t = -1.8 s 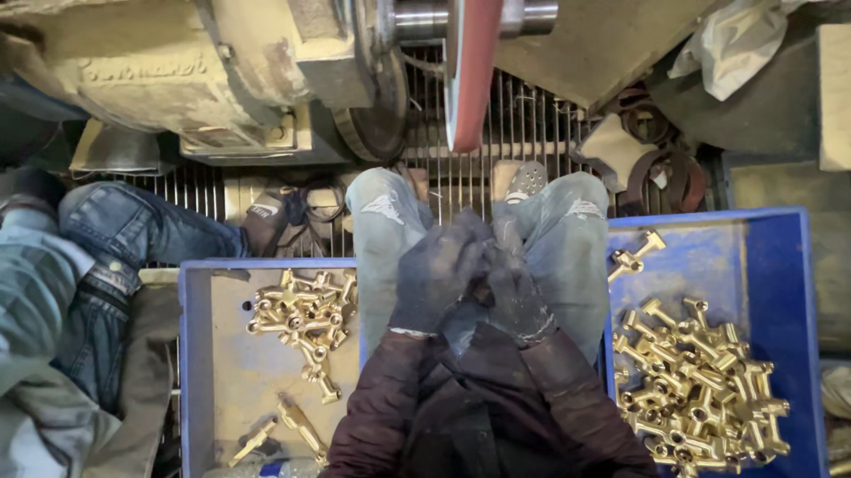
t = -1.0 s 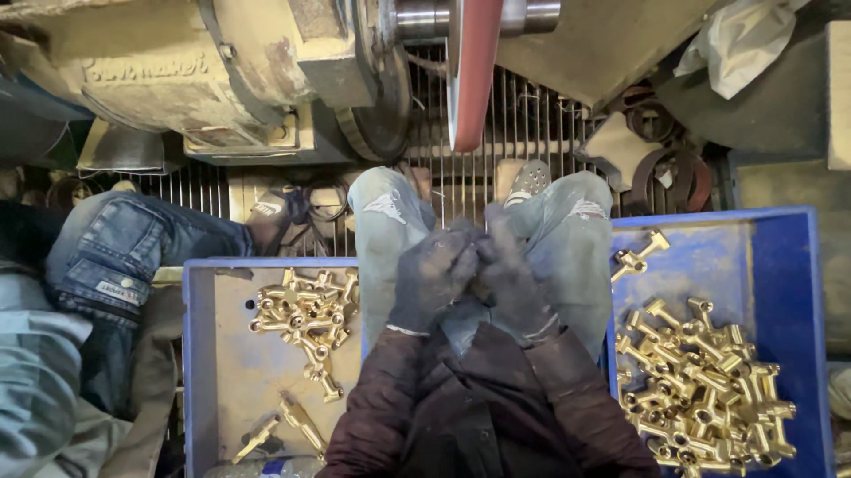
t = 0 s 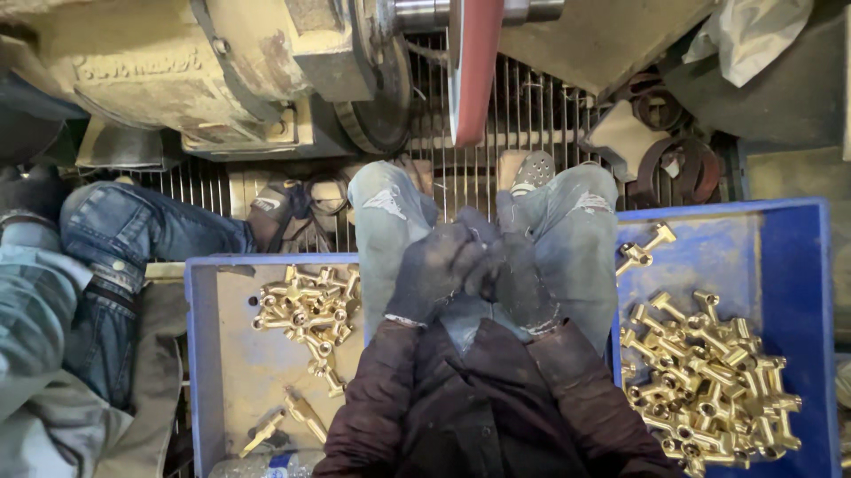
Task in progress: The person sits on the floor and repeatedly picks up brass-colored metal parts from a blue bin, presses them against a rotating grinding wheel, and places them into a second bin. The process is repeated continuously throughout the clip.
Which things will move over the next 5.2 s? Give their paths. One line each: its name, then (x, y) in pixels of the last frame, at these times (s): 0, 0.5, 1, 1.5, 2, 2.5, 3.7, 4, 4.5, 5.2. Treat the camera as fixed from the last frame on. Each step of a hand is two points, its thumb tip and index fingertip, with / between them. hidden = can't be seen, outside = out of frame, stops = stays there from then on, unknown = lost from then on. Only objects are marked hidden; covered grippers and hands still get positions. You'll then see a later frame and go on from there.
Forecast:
brass cross-shaped faucet body: (636, 255) (636, 255) (636, 255) (636, 255) (636, 255) (649, 253) (583, 242) (489, 257) (481, 218) (484, 211)
left hand: (477, 248)/(468, 240) (480, 271)/(480, 281) (470, 250)/(479, 247) (440, 222)/(444, 216) (506, 254)/(503, 246) (371, 193)/(379, 175) (437, 195)/(449, 183) (461, 227)/(465, 224) (435, 216)/(435, 197) (441, 207)/(444, 195)
right hand: (514, 226)/(466, 222) (492, 250)/(509, 206) (493, 251)/(481, 213) (501, 242)/(496, 205) (504, 241)/(502, 211) (711, 243)/(712, 233) (578, 219)/(572, 230) (494, 216)/(488, 209) (527, 236)/(520, 210) (532, 214)/(519, 206)

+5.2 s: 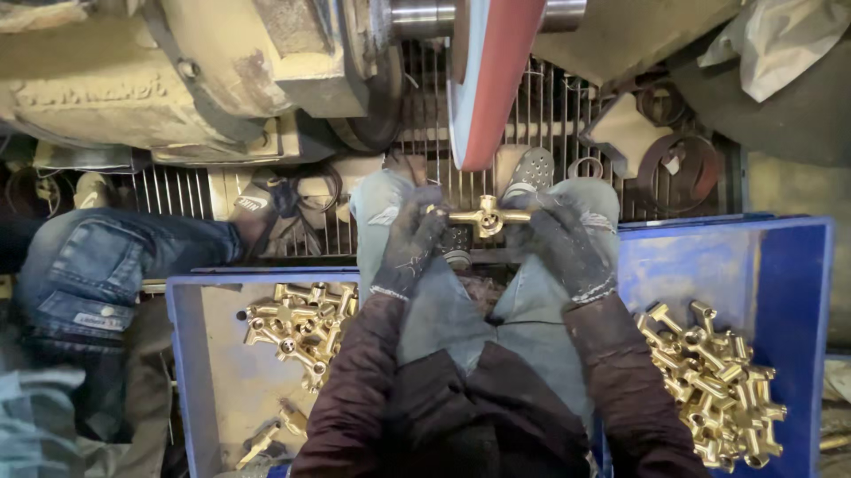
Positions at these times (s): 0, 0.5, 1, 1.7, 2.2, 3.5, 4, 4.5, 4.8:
brass cross-shaped faucet body: (487, 216) (484, 221) (496, 211) (485, 176) (487, 174) (456, 177) (462, 173) (454, 178) (470, 199)
left hand: (440, 214)/(442, 198) (439, 225)/(438, 190) (448, 208)/(443, 190) (441, 138)/(458, 145) (430, 160)/(444, 171) (438, 193)/(431, 178) (412, 149)/(423, 159) (440, 192)/(432, 184) (425, 202)/(436, 205)
right hand: (537, 219)/(523, 208) (532, 235)/(524, 206) (546, 201)/(530, 191) (520, 184)/(527, 177) (532, 151)/(519, 167) (467, 170)/(486, 148) (518, 176)/(507, 178) (489, 159)/(477, 178) (524, 177)/(509, 206)

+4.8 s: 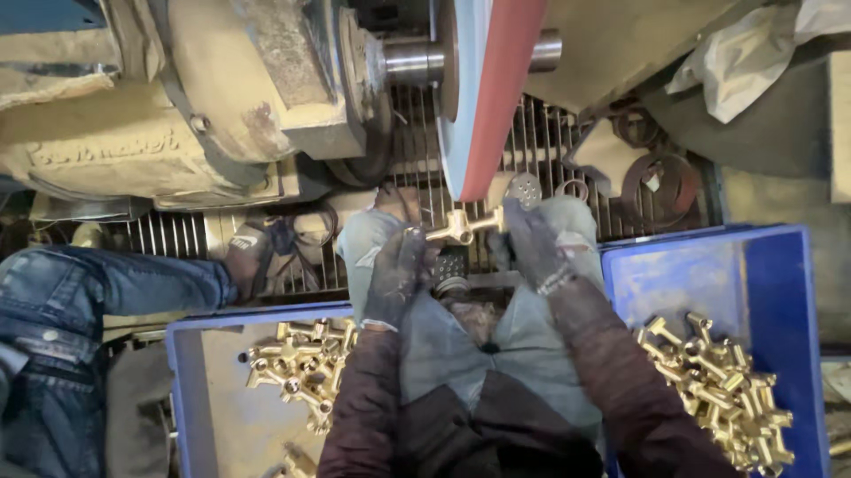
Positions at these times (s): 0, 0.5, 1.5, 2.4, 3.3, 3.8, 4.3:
brass cross-shaped faucet body: (460, 227) (481, 209) (486, 286) (478, 211) (474, 210) (465, 224) (452, 214)
left hand: (417, 233)/(429, 235) (431, 203)/(441, 211) (440, 249)/(439, 229) (426, 200)/(431, 193) (420, 200)/(432, 205) (426, 220)/(425, 214) (421, 218)/(423, 213)
right hand: (510, 203)/(498, 232) (527, 189)/(509, 197) (496, 248)/(474, 259) (499, 221)/(506, 200) (515, 189)/(506, 201) (509, 225)/(503, 211) (499, 191)/(479, 188)

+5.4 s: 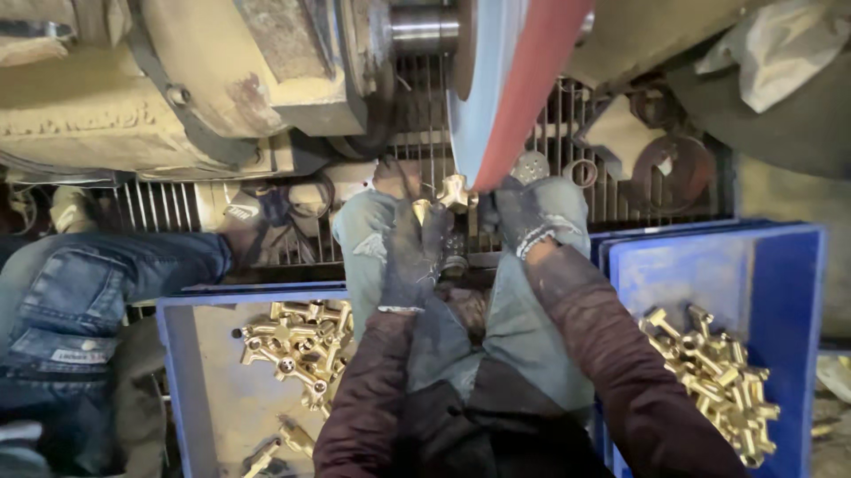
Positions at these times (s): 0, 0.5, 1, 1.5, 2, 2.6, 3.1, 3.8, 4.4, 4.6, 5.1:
brass cross-shaped faucet body: (455, 195) (498, 197) (490, 194) (501, 231) (524, 225) (492, 221) (491, 207) (484, 201) (491, 205) (484, 199) (484, 199)
left hand: (438, 209)/(432, 207) (439, 186)/(452, 195) (438, 166)/(456, 180) (440, 232)/(450, 226) (416, 242)/(414, 209) (466, 215)/(473, 200) (466, 195)/(463, 203) (464, 193)/(459, 203) (465, 194)/(462, 206) (461, 191)/(459, 199) (467, 195)/(472, 199)
right hand: (498, 179)/(482, 190) (543, 183)/(523, 195) (514, 202)/(512, 208) (556, 230)/(541, 217) (519, 255)/(518, 227) (506, 226)/(510, 202) (487, 210)/(488, 196) (505, 191)/(499, 203) (492, 215)/(492, 182) (489, 214)/(483, 195) (501, 195)/(495, 187)

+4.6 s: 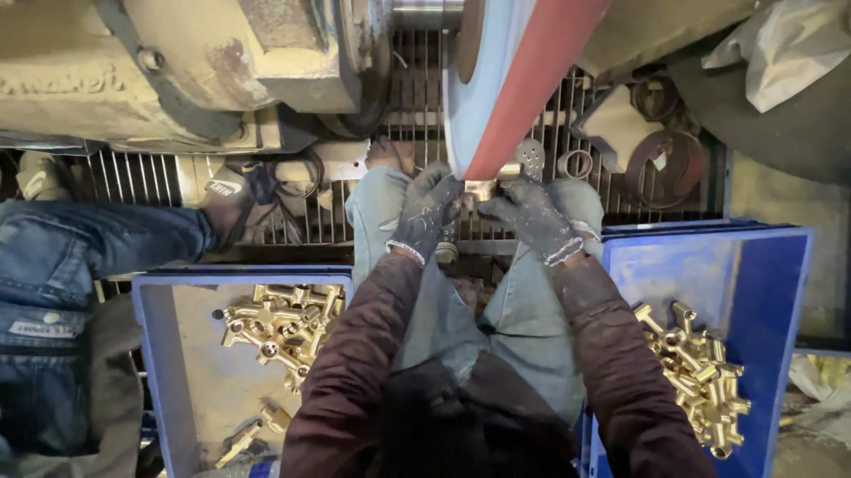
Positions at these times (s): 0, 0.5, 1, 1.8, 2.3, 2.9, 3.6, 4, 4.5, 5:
brass cross-shaped faucet body: (481, 189) (481, 188) (491, 222) (481, 193) (483, 200) (486, 189) (483, 227) (293, 280) (239, 335) hidden
left hand: (458, 179)/(455, 188) (464, 183)/(469, 187) (452, 196)/(458, 196) (455, 183)/(456, 193) (456, 189)/(466, 185) (462, 192)/(469, 193) (432, 241)/(431, 225) (280, 306)/(264, 302) (193, 363)/(194, 352) (473, 247)/(469, 228)
right hand: (486, 204)/(480, 184) (498, 184)/(492, 176) (506, 243)/(502, 209) (502, 188)/(490, 167) (496, 187)/(491, 173) (514, 200)/(503, 183) (515, 202)/(524, 196) (464, 217)/(470, 209) (466, 208)/(468, 200) (621, 236)/(619, 225)

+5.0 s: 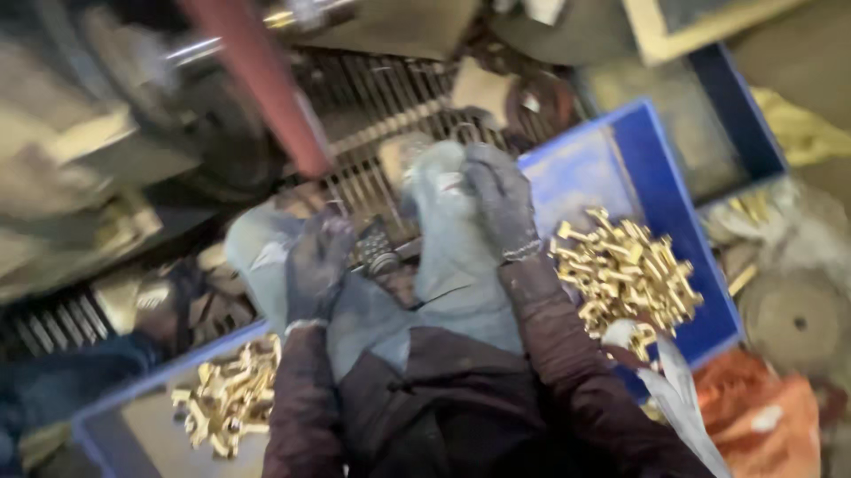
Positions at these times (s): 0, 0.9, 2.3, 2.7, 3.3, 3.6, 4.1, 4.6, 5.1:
brass cross-shaped faucet body: (593, 247) (581, 243) (385, 192) (353, 209) (355, 179) (339, 187) (347, 184) (346, 186) (313, 195)
left hand: (343, 231)/(336, 218) (340, 226)/(337, 217) (339, 196)/(353, 192) (311, 217)/(314, 203) (305, 194)/(311, 189) (293, 188)/(300, 183) (293, 188)/(314, 182) (292, 190)/(314, 198) (279, 213)/(281, 200)
right hand: (471, 170)/(467, 163) (537, 230)/(540, 220) (311, 207)/(299, 189) (400, 201)/(388, 182) (396, 162)/(383, 161) (368, 182)/(354, 165) (369, 155)/(368, 162) (374, 146)/(384, 181) (349, 167)/(339, 157)

